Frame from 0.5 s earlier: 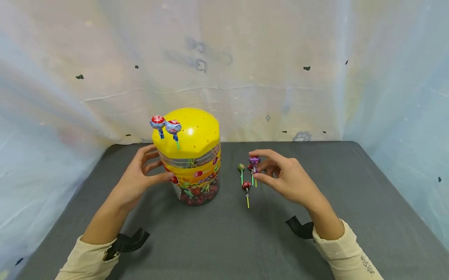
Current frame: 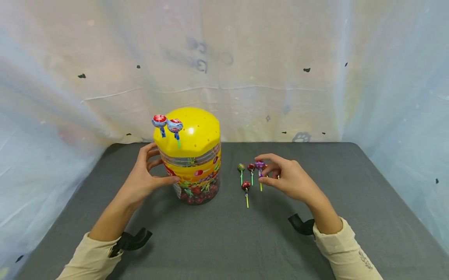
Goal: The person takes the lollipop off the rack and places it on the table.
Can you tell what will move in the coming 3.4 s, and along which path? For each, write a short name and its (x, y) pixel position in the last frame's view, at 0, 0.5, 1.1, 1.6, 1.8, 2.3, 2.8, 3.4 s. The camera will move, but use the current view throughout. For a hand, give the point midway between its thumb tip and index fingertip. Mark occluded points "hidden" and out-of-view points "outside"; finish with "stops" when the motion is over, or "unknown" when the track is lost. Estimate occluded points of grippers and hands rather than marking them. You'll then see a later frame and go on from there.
purple lollipop with yellow stick: (260, 168) (260, 172) (258, 180) (257, 184) (258, 186) (258, 187) (258, 188) hidden
right hand: (255, 172) (255, 177) (255, 184) (253, 187) stops

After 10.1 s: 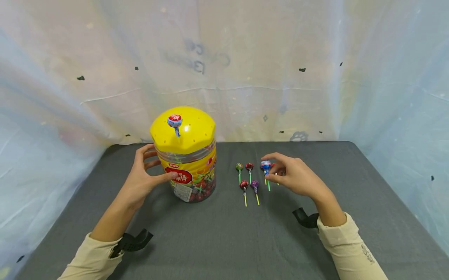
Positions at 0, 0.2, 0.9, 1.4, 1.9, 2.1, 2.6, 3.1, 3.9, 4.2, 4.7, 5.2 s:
blue lollipop with green stick: (266, 168) (267, 169) (270, 173) (270, 179) (270, 183) (269, 184) (269, 185) (270, 185) (271, 190) (271, 190) (271, 190) hidden
right hand: (261, 171) (262, 171) (265, 175) (265, 180) (265, 185) (266, 186) (266, 186) (268, 186) (259, 175) (250, 172) (219, 154) unknown

